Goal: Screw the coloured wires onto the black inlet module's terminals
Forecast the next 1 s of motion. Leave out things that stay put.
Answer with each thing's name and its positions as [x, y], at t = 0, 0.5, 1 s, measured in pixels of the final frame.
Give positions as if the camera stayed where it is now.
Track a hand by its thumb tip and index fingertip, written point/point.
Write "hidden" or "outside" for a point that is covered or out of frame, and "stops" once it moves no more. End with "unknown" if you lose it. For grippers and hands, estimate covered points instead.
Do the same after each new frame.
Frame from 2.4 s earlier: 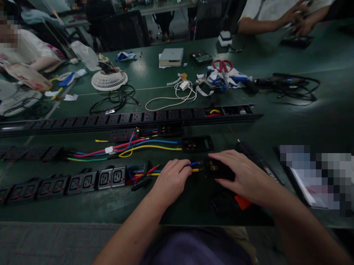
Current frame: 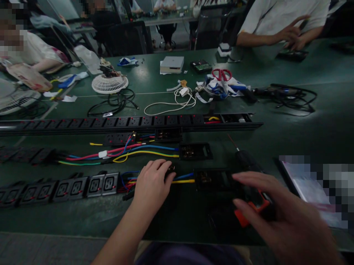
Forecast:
left hand: [171, 172]/[171, 164] [170, 172]/[171, 174] [230, 231]/[239, 228]

